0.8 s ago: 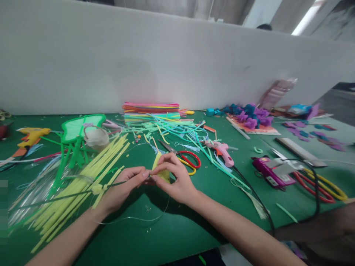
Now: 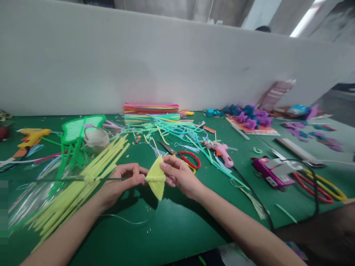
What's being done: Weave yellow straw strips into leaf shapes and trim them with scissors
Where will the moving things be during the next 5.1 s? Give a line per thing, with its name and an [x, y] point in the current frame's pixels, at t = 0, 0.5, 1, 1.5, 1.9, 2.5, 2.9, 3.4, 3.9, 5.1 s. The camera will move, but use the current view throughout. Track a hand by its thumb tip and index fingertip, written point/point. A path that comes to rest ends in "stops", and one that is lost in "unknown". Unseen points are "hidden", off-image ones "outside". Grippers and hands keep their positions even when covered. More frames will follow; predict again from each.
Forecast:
yellow woven leaf on a dark stem: [156, 178] [162, 153] [142, 165] [139, 162] [138, 166] [129, 172] [132, 173] stops
scissors with red and yellow handles: [183, 157] [183, 157] [183, 157] [177, 157] [179, 155] [151, 192] [150, 190] [148, 192] [145, 195] [144, 196]
left hand: [146, 177]/[136, 185] [141, 161]/[140, 156] [138, 157]/[141, 155] [133, 155]/[137, 152] [133, 156]/[135, 157] [127, 153]/[129, 164] [130, 154]/[132, 168] stops
right hand: [162, 163]/[161, 164] [171, 154]/[174, 154] [157, 175]/[149, 166] [181, 163]/[182, 152] [179, 164]/[179, 148] [151, 196]/[153, 180] [145, 199]/[152, 178] [145, 201]/[151, 181] [141, 208]/[149, 187] [144, 196]/[153, 191]

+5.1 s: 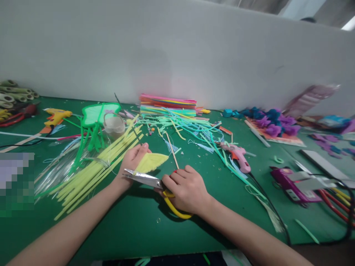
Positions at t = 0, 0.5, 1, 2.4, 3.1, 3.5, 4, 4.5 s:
yellow woven leaf on a dark stem: [150, 162] [152, 167] [152, 167] [164, 156] [164, 153] [166, 156] [165, 157] [167, 159]
scissors with red and yellow handles: [162, 187] [163, 190] [179, 163] [191, 154] stops
left hand: [152, 144]/[150, 155] [154, 145]/[153, 158] [150, 146]/[153, 158] [152, 150]/[157, 152] [150, 148]/[155, 152] [155, 152]/[158, 157] [153, 151]/[157, 158] [157, 154]/[156, 169]
right hand: [159, 187]/[168, 183] [158, 193]/[170, 190] [172, 167]/[178, 155] [163, 176]/[167, 181] [170, 169]/[170, 176] [171, 172]/[174, 177] stops

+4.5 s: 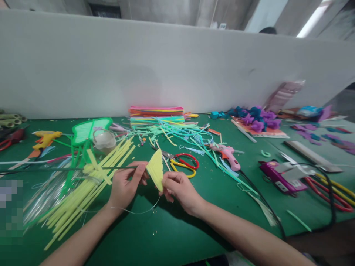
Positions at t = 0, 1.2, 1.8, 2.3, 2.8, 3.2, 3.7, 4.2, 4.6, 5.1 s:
yellow woven leaf on a dark stem: [156, 168] [159, 166] [156, 172] [156, 175] [155, 176] [156, 180] [156, 182] [151, 181] [152, 179] [154, 176]
left hand: [145, 165]/[146, 180] [158, 172]/[159, 179] [157, 170]/[157, 175] [158, 172]/[159, 177] [155, 172]/[155, 177] [159, 175]/[157, 186] [159, 177]/[163, 191] [157, 171]/[154, 185] [154, 168]/[155, 180] [149, 164]/[148, 172]
right hand: [161, 182]/[164, 189] [169, 161]/[167, 166] [160, 172]/[160, 179] [159, 177]/[162, 183] [160, 179]/[160, 184] [157, 186]/[156, 191] [161, 186]/[157, 192] [157, 180]/[158, 188] [160, 178]/[161, 184] [163, 169]/[157, 178]

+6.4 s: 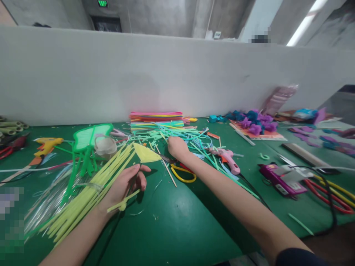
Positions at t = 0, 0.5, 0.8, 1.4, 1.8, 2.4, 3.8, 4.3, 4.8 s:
yellow woven leaf on a dark stem: [145, 154] [149, 155] [146, 156] [156, 160] [155, 162] [154, 181] stops
short yellow strip: hidden [155, 165] [152, 167] [155, 170] [154, 173] [154, 169] [156, 174] [148, 173] [140, 156]
left hand: [142, 165]/[149, 170] [148, 168]/[151, 170] [147, 167]/[145, 166] [150, 170]/[154, 166] [149, 169]/[150, 167] [131, 160]/[142, 161] [144, 171]/[144, 174] [134, 165]/[134, 166] [124, 156]/[122, 154]
right hand: [165, 144]/[166, 140] [166, 170]/[160, 168] [163, 173]/[161, 172] [163, 174]/[160, 173] [161, 177]/[160, 174] [164, 175]/[164, 176] [172, 171]/[172, 169] [176, 168]/[170, 166] [177, 178]/[174, 174]

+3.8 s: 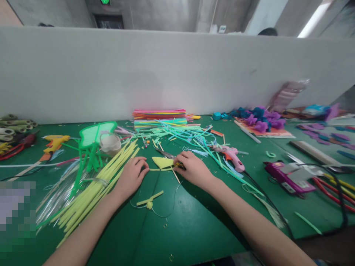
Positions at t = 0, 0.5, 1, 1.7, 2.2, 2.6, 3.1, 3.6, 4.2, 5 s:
short yellow strip: [160, 170] [152, 168] [144, 151] [148, 165] [148, 165] [148, 165] hidden hidden hidden hidden
long yellow strip: hidden hidden hidden hidden hidden hidden [139, 154] [157, 166] [175, 154] [192, 148]
left hand: [148, 168]/[148, 170] [138, 161]/[138, 162] [129, 152]/[127, 150] [129, 157]/[126, 158] [129, 161]/[127, 163] [132, 158]/[131, 159] [137, 159]/[136, 161] [152, 173]/[155, 169] [148, 169]/[150, 167] [151, 171]/[151, 171]
right hand: [176, 168]/[175, 165] [179, 165]/[173, 163] [180, 174]/[177, 171] [172, 162]/[169, 161] [167, 163]/[160, 157] [170, 166]/[158, 160] [181, 148]/[179, 147] [165, 157]/[162, 160] [182, 147]/[178, 148] [179, 150]/[176, 153]

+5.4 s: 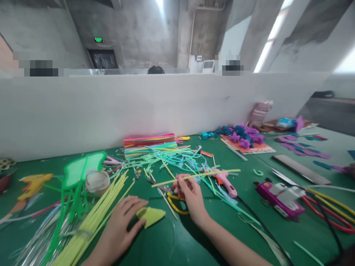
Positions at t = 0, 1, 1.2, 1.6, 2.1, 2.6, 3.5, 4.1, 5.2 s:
long yellow strip: [195, 176] hidden hidden [179, 184] [177, 191] [176, 191] [169, 197] [170, 196] [173, 192]
left hand: [144, 219]/[146, 207] [142, 198]/[144, 187] [141, 195]/[142, 184] [139, 196]/[138, 187] [136, 207]/[135, 197] [136, 209]/[138, 211] [131, 214]/[130, 217] [135, 200]/[134, 203] [147, 211]/[150, 200]

